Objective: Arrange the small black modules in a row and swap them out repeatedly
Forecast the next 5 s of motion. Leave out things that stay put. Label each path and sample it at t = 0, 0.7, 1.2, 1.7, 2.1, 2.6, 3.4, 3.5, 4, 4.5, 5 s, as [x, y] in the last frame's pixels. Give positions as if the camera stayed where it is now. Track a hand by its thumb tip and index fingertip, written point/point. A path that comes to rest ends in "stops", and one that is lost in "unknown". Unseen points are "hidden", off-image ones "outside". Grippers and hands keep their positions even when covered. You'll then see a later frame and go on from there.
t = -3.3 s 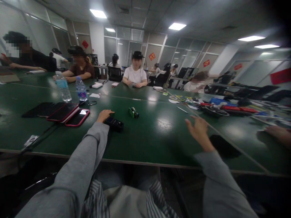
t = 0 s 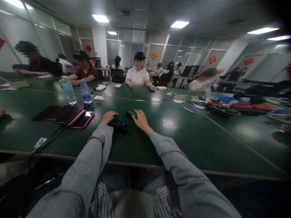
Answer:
black plastic module case: [119, 125] [124, 126] [149, 113] [133, 113] [132, 113] [136, 112] [135, 111] [135, 111] [136, 111] [137, 110] [149, 108]
black plastic module case: [131, 114] [122, 114] [124, 114] stops
green circuit board with small screen: [131, 112] [122, 111] [124, 112] [126, 111] stops
left hand: [113, 116]/[117, 114] [112, 114]/[115, 111] [121, 108]/[113, 108] [123, 110]/[122, 107] [130, 113]/[125, 109] [128, 116]/[127, 110] stops
right hand: [133, 116]/[135, 110] [131, 131]/[125, 124] [149, 117]/[150, 112] [132, 119]/[133, 111] [133, 119]/[134, 111] [136, 118]/[138, 110] [136, 118]/[138, 110] [136, 118]/[138, 110] [137, 118]/[138, 111] [138, 116]/[140, 108] [148, 112]/[153, 107]

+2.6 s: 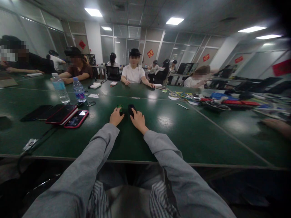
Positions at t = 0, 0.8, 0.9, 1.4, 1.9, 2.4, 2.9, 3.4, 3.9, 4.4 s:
black plastic module case: [131, 110] [131, 109] [131, 109] [131, 109] [132, 108] [144, 105] [144, 107] stops
left hand: [124, 114]/[122, 108] [125, 114]/[123, 108] [125, 114]/[123, 108] [125, 115]/[123, 108] [125, 115]/[123, 108] [124, 114]/[122, 108] [125, 116]/[121, 107] [124, 116]/[122, 108] [125, 115]/[122, 108] [122, 108]/[121, 106]
right hand: [132, 116]/[133, 108] [132, 116]/[133, 108] [132, 116]/[133, 108] [132, 116]/[134, 108] [133, 114]/[135, 106] [143, 110]/[148, 104] [134, 111]/[135, 103] [133, 113]/[133, 107] [132, 111]/[134, 105] [124, 110]/[128, 105]

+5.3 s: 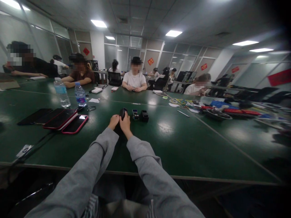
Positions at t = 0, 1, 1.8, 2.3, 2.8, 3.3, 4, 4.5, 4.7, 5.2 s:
black plastic module case: [124, 113] [116, 113] [117, 113] [117, 113] [121, 114] [121, 115] [118, 112] stops
left hand: [119, 117]/[122, 117] [106, 113]/[107, 111] [120, 120]/[119, 112] [124, 118]/[120, 110] [125, 117]/[121, 109] [126, 119]/[123, 110] [122, 113]/[120, 114] [117, 114]/[117, 119] [117, 115]/[117, 119] [115, 116]/[115, 119]
right hand: [121, 117]/[126, 112] [115, 118]/[116, 112] [139, 117]/[139, 114] [140, 115]/[140, 113] [144, 114]/[143, 112] [142, 115]/[141, 113] [144, 115]/[142, 116] [146, 117]/[143, 118] [146, 117]/[143, 118] [148, 114]/[149, 113]

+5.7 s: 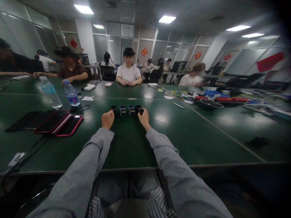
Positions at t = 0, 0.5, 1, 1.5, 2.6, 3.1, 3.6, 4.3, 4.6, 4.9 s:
black plastic module case: [139, 110] [138, 110] [138, 110] [139, 109] [140, 111] [214, 130] [215, 141] stops
right hand: [140, 113]/[141, 108] [139, 113]/[141, 109] [139, 113]/[141, 109] [143, 110]/[144, 110] [141, 113]/[143, 109] [214, 131]/[220, 127] [199, 127]/[207, 117] [135, 117]/[135, 113] [138, 114]/[138, 112] [140, 114]/[138, 112]

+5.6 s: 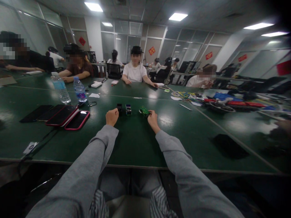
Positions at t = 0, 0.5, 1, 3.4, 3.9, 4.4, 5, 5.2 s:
black plastic module case: [231, 147] [231, 147] [231, 147] [231, 147] [221, 140] [162, 131] [120, 125] [121, 124]
green circuit board with small screen: [144, 112] [142, 111] [142, 112] hidden [226, 137] [176, 130] [120, 122] [120, 122]
left hand: [116, 112]/[117, 116] [116, 112]/[117, 115] [116, 111]/[116, 115] [116, 111]/[117, 115] [116, 112]/[117, 115] [116, 112]/[117, 115] [114, 110]/[111, 113] [115, 110]/[113, 110]
right hand: [151, 115]/[149, 111] [142, 115]/[143, 110] [144, 115]/[145, 108] unknown

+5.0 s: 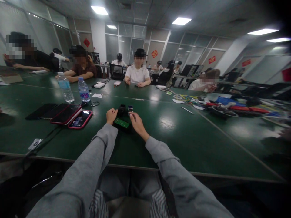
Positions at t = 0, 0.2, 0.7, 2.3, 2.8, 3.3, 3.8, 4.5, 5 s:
black plastic module case: [122, 110] [122, 110] [121, 112] [123, 114] [125, 115] [127, 115] [132, 118] [183, 129] [201, 133]
green circuit board with small screen: [130, 110] [130, 110] [133, 112] [206, 141] [220, 144] stops
left hand: [116, 110]/[113, 114] [117, 111]/[116, 111] [122, 113]/[120, 106] [123, 114]/[123, 109] [122, 113]/[121, 107] [125, 112]/[125, 111] stops
right hand: [130, 116]/[128, 113] [135, 114]/[138, 110] [134, 116]/[133, 112] [209, 148]/[207, 138] [218, 145]/[232, 134] [134, 123]/[132, 115] [134, 122]/[135, 115] [186, 136]/[186, 127] unknown

